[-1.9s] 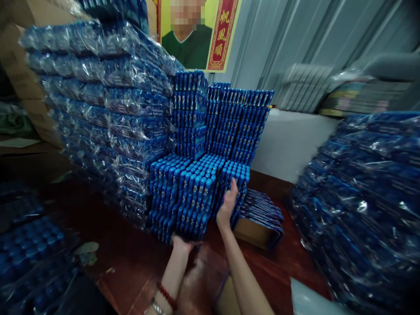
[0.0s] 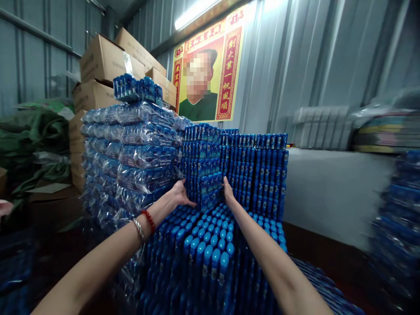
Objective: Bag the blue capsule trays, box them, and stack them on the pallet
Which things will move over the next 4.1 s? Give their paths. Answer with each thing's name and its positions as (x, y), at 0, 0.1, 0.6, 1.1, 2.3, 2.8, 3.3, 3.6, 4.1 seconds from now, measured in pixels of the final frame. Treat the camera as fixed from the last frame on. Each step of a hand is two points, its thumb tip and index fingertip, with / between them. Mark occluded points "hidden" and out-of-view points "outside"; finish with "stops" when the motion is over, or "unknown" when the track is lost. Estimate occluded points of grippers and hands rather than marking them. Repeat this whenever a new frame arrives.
stack of blue capsule trays: (202, 168) (204, 168) (202, 168) (203, 167) (238, 161) (313, 169) outside outside outside

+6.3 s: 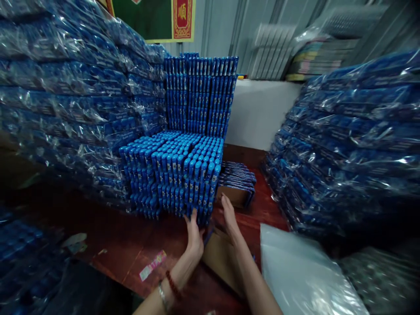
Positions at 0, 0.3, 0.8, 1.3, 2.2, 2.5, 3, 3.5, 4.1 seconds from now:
blue capsule tray: hidden hidden hidden hidden (200, 163) (201, 173) (234, 257) (223, 269) (225, 273)
shallow cardboard display box: (224, 261) (224, 261) (222, 267) (224, 264) (219, 302) stops
left hand: (192, 206)/(189, 203) (178, 231)/(178, 226) outside/(204, 294) outside (195, 181)/(177, 162) (196, 188)/(177, 165) (223, 281)/(210, 249) outside/(206, 253) (228, 274)/(228, 244)

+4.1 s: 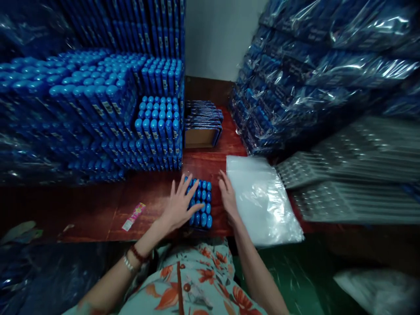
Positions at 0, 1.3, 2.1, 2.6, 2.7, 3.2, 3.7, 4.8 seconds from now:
blue capsule tray: (199, 203) (195, 208) (195, 208) (195, 208) (195, 208) (195, 208) (193, 210) (188, 227)
shallow cardboard display box: (198, 221) (198, 221) (198, 221) (198, 221) (198, 221) (198, 221) (192, 222) (187, 238)
clear plastic bag: hidden (246, 194) (227, 199) (217, 181) (217, 177) (206, 173) (194, 170) (188, 188)
left hand: (201, 203)/(199, 182) (222, 181)/(225, 185) (209, 189)/(207, 189) (195, 174)/(195, 179) (192, 173)/(192, 182) (155, 167)/(157, 164) (177, 182)/(178, 182) (167, 197)/(169, 198)
right hand: (220, 182)/(219, 172) (231, 198)/(231, 180) (216, 187)/(219, 191) (223, 181)/(223, 182) (226, 181)/(227, 183) (237, 167)/(233, 157) (206, 177)/(205, 183) (207, 201)/(209, 189)

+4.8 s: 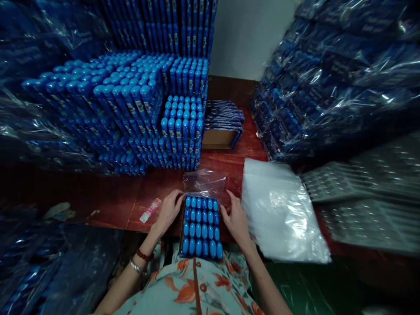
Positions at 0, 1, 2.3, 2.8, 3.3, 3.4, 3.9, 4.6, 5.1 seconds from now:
blue capsule tray: (201, 227) (202, 222) (197, 181) (190, 181) (189, 172) (191, 173) (194, 183) (198, 182) (196, 185)
shallow cardboard display box: (200, 238) (201, 234) (197, 201) (194, 204) (192, 199) (193, 199) (200, 195) (201, 201) (202, 203)
clear plastic bag: (204, 188) (206, 206) (200, 174) (195, 182) (191, 175) (193, 174) (203, 181) (201, 193) (200, 197)
left hand: (183, 195)/(185, 197) (178, 245)/(181, 238) (178, 151)/(187, 152) (178, 154)/(185, 154) (160, 154)/(170, 155) (160, 155)/(171, 155) (190, 216)/(205, 213) (178, 220)/(187, 221) (173, 195)/(170, 190)
right hand: (223, 203)/(225, 192) (219, 253)/(214, 248) (231, 151)/(235, 140) (182, 149)/(180, 149) (247, 205)/(231, 193) (225, 206)/(202, 193) (214, 185)/(205, 178) (222, 185)/(227, 184) (219, 178)/(212, 170)

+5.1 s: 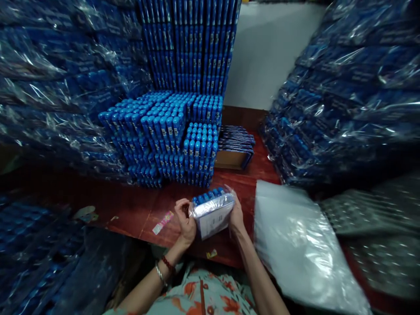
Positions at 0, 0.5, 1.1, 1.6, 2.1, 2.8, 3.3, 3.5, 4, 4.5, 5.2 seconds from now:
blue capsule tray: (210, 199) (190, 222) (169, 233) (140, 225) (110, 199) stops
blue capsule tray: hidden hidden hidden hidden hidden hidden hidden hidden (201, 141) (204, 146) (219, 218)
shallow cardboard display box: (215, 218) (190, 232) (170, 242) (144, 236) (116, 206) stops
shallow cardboard display box: hidden hidden hidden hidden hidden (232, 159) (220, 203) (215, 225) (215, 225) (215, 225) (206, 231)
clear plastic bag: (213, 211) (191, 226) (169, 237) (144, 227) (108, 204) stops
left hand: (188, 206)/(186, 202) (178, 190)/(187, 204) (118, 249)/(123, 249) (130, 239)/(135, 237) (116, 203)/(104, 214) (168, 223)/(169, 210) (191, 172)/(177, 158) (197, 164)/(181, 151) (199, 159)/(187, 148) (209, 162)/(188, 143) (204, 224)/(211, 201)
right hand: (232, 195)/(225, 187) (215, 220)/(206, 216) (189, 221)/(191, 209) (166, 212)/(164, 203) (209, 204)/(209, 201) (243, 157)/(239, 152) unknown

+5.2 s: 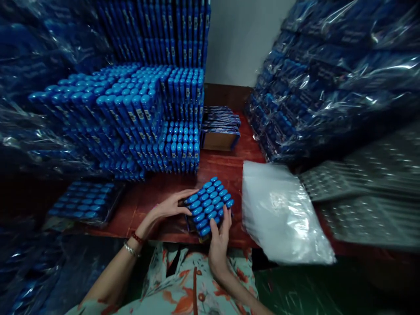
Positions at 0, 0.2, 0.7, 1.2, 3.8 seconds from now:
blue capsule tray: (209, 205) (208, 196) (210, 200) (212, 199) (205, 214)
shallow cardboard display box: (197, 220) (199, 216) (204, 215) (209, 213) (205, 229)
left hand: (193, 214)/(200, 190) (192, 207)/(196, 186) (196, 207)/(198, 193) (195, 209)/(194, 194) (224, 178)/(225, 182)
right hand: (214, 219)/(225, 207) (213, 210)/(226, 198) (214, 212)/(227, 199) (224, 197)/(233, 189) (240, 175)/(242, 184)

